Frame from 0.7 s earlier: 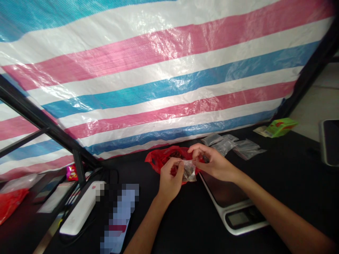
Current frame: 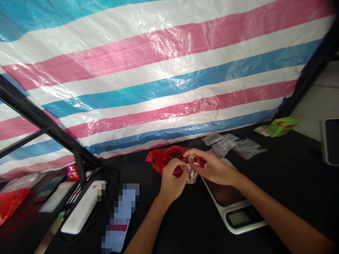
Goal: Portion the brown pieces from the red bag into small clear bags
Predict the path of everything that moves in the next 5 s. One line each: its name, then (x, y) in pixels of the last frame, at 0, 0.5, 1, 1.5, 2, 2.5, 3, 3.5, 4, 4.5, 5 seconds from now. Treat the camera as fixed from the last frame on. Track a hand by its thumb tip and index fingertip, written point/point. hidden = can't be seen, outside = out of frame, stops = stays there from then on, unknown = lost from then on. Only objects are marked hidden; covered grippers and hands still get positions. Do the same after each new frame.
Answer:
small clear zip bag: (191, 174) (191, 173) (207, 140) (197, 148) (193, 146) stops
small clear bag with brown pieces: hidden hidden (208, 156) (208, 156) (208, 156) (208, 156) (210, 154) (212, 139) (197, 140) (202, 150) (193, 145)
left hand: (188, 165)/(189, 169) (189, 165)/(189, 167) (184, 166)/(189, 164) (185, 167)/(190, 166) (186, 168)/(190, 169) (186, 168)/(190, 171) (186, 169)/(190, 171) (186, 168)/(190, 169) (189, 169)/(188, 156) (184, 167)/(189, 161) (183, 167)/(189, 161)
right hand: (189, 165)/(183, 158) (189, 165)/(184, 160) (209, 137)/(209, 135) (206, 147)/(200, 145) (201, 152)/(191, 151) (211, 150)/(200, 147) (217, 149)/(210, 145) (212, 137)/(212, 130) (205, 138)/(209, 137) (205, 148)/(200, 147) (233, 139)/(230, 137)

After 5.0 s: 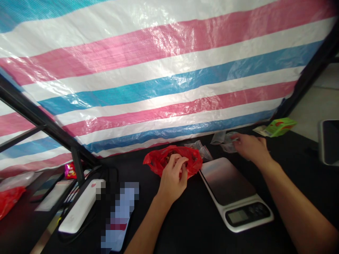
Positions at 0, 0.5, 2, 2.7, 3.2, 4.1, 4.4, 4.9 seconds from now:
red plastic bag of brown pieces: (168, 157) (168, 157) (175, 170) (180, 167) (179, 168) (183, 172) stops
small clear zip bag: (230, 145) (190, 161) (161, 158) (164, 159) (160, 159) (168, 160) (173, 162) (171, 161)
small clear scoop cup: hidden hidden (179, 165) (182, 157) (179, 164) (179, 150) (178, 156) (173, 152)
left hand: (183, 166)/(189, 161) (198, 173)/(185, 151) (167, 160)/(159, 149) (168, 160)/(166, 152) (168, 154)/(163, 152) (174, 157)/(171, 152) (179, 161)/(176, 153) (178, 157)/(173, 150)
right hand: (233, 139)/(230, 137) (195, 155)/(190, 155) (189, 164)/(178, 165) (186, 159)/(182, 157) (182, 166)/(177, 163) (184, 155)/(177, 153) (183, 158)/(173, 157) (181, 151)/(169, 149)

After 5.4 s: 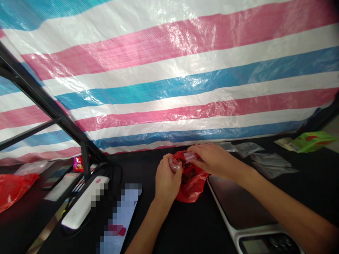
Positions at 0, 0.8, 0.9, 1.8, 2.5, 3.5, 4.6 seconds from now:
small clear zip bag: (174, 165) (171, 166) (172, 167) (168, 163) (173, 166) (175, 173) (159, 161)
small clear scoop cup: (189, 156) (188, 173) (187, 173) (188, 158) (184, 155) (192, 174) (189, 167)
left hand: (178, 164)/(174, 158) (179, 166)/(172, 163) (179, 171)/(174, 164) (172, 161)/(172, 158) (183, 163)/(179, 162) (182, 173)/(173, 172) (165, 155)/(163, 157)
right hand: (191, 159)/(187, 153) (192, 175)/(188, 174) (192, 177)/(187, 174) (192, 161)/(187, 158) (188, 159)/(179, 153) (196, 174)/(190, 173) (194, 170)/(189, 166)

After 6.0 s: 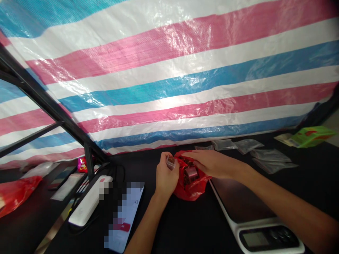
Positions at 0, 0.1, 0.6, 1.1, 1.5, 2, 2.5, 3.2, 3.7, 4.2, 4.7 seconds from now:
red plastic bag of brown pieces: (191, 179) (191, 179) (191, 178) (193, 179) (192, 178) (192, 179) (187, 178) (189, 177) (185, 173) (184, 172) (185, 176)
small clear zip bag: (171, 163) (173, 165) (170, 163) (173, 164) (169, 163) (180, 170) (170, 166) (175, 170) (165, 163) (164, 160) (175, 162)
small clear scoop cup: (192, 172) (192, 172) (192, 172) (192, 172) (192, 172) (192, 172) (191, 167) (189, 169) (187, 169) (187, 167) (182, 157)
left hand: (176, 160)/(173, 160) (179, 162)/(177, 161) (175, 161)/(173, 160) (177, 162)/(175, 163) (174, 160)/(172, 161) (184, 167)/(183, 167) (175, 164)/(170, 165) (177, 172)/(173, 168) (170, 165)/(168, 162) (169, 161)/(168, 157) (180, 162)/(176, 157)

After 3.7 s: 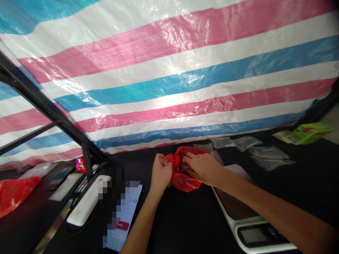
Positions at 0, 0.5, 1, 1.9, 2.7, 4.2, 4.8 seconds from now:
red plastic bag of brown pieces: (184, 171) (183, 170) (184, 174) (184, 174) (183, 171) (180, 165) (180, 163)
small clear zip bag: (164, 162) (163, 159) (174, 161) (167, 160) (155, 158) (161, 161) (160, 159)
small clear scoop cup: (186, 167) (186, 165) (181, 155) (185, 167) stops
left hand: (169, 163)/(167, 160) (168, 159)/(167, 155) (179, 160)/(175, 155) (173, 156)/(169, 157) (158, 151)/(155, 153) (168, 162)/(163, 159) (167, 159)/(160, 155)
right hand: (189, 169)/(184, 163) (187, 167)/(185, 163) (184, 158)/(177, 153) (190, 167)/(181, 161) (198, 166)/(179, 158) (190, 168)/(185, 166) (187, 169)/(182, 167)

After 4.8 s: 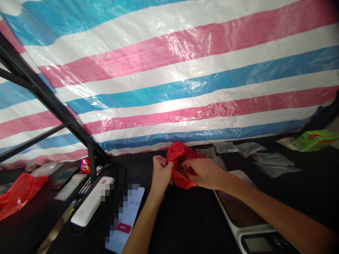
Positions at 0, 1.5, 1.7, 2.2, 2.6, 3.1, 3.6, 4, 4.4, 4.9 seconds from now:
red plastic bag of brown pieces: (182, 167) (182, 168) (182, 170) (185, 169) (185, 175) stops
small clear zip bag: (162, 162) (160, 163) (168, 171) (168, 168) (162, 162) (176, 167) (166, 164) (167, 165) hidden hidden
small clear scoop cup: (188, 171) (187, 161) (188, 164) (187, 173) (183, 171) (178, 161) (183, 158) (179, 174) hidden hidden
left hand: (169, 162)/(162, 158) (164, 159)/(160, 160) (176, 168)/(169, 167) (175, 167)/(172, 165) (168, 160)/(164, 155) (182, 165)/(178, 158) (172, 158)/(169, 156) (169, 162)/(167, 158) unknown
right hand: (189, 173)/(184, 171) (191, 161)/(185, 161) (192, 163)/(184, 164) (194, 174)/(184, 174) (190, 174)/(181, 172) (186, 162)/(172, 160) (185, 161)/(179, 153) (176, 160)/(169, 159) (137, 161)/(137, 156) (141, 154)/(140, 151)

